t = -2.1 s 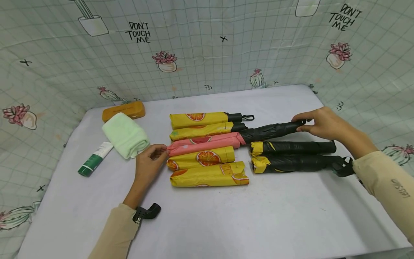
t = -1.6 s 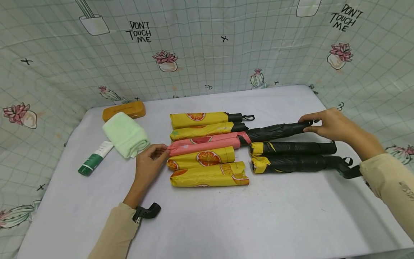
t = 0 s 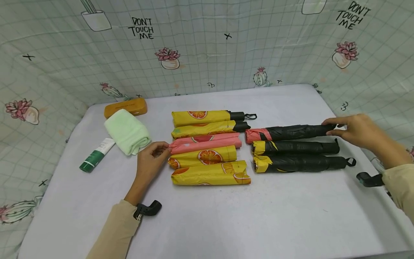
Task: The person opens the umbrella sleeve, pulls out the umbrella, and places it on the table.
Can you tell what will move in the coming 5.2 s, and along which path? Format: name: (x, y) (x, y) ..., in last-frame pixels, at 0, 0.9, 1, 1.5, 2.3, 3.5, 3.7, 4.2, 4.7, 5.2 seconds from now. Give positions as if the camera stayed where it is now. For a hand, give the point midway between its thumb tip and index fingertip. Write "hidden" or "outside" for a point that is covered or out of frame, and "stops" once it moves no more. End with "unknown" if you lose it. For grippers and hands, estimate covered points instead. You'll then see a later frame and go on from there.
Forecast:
black folding umbrella with pink trim: (291, 132) (293, 133) (293, 133) (284, 122) stops
left hand: (173, 147) (173, 147) (173, 147) (169, 138) (176, 133) stops
right hand: (325, 130) (327, 133) (327, 133) (320, 123) (271, 117) (241, 127) (242, 127) (245, 125) (249, 122) (258, 120)

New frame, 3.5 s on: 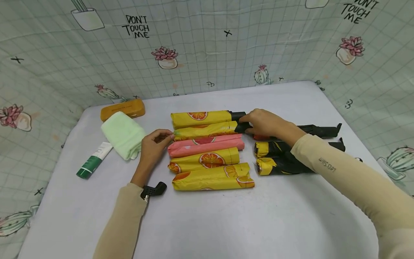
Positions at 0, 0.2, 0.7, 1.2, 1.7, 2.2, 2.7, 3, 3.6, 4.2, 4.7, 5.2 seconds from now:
black folding umbrella with yellow fruit-print trim: (241, 127) (241, 127) (241, 125) (244, 123) (248, 121) (249, 121) (250, 121) (250, 121) (256, 120) (263, 118) (269, 117) (279, 117)
right hand: (243, 128) (244, 127) (246, 125) (251, 122) (260, 120) (264, 120) (266, 119) (269, 118) (282, 115) (292, 111) (300, 110) (311, 113)

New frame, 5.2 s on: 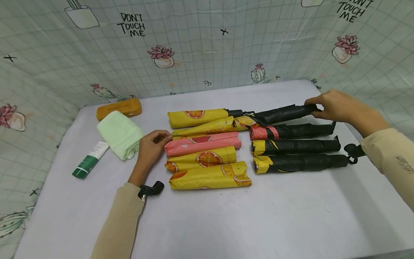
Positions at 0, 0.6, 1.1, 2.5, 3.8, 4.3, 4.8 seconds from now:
black folding umbrella with yellow fruit-print trim: (276, 116) (286, 117) (298, 117) (284, 118) stops
left hand: (174, 136) (174, 136) (174, 136) (169, 122) stops
right hand: (308, 111) (319, 114) (331, 117) (299, 111) (237, 115) (237, 116) (244, 113)

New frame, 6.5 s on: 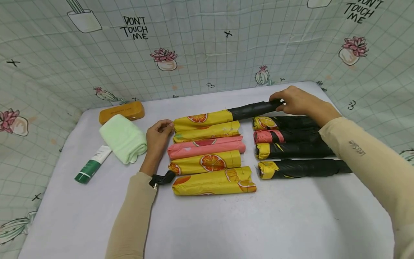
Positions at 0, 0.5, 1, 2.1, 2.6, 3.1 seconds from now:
black folding umbrella with yellow trim: (248, 111) (253, 110) (258, 110) (277, 108) (283, 108) hidden
right hand: (273, 107) (280, 106) (286, 104) (308, 104) (314, 106) unknown

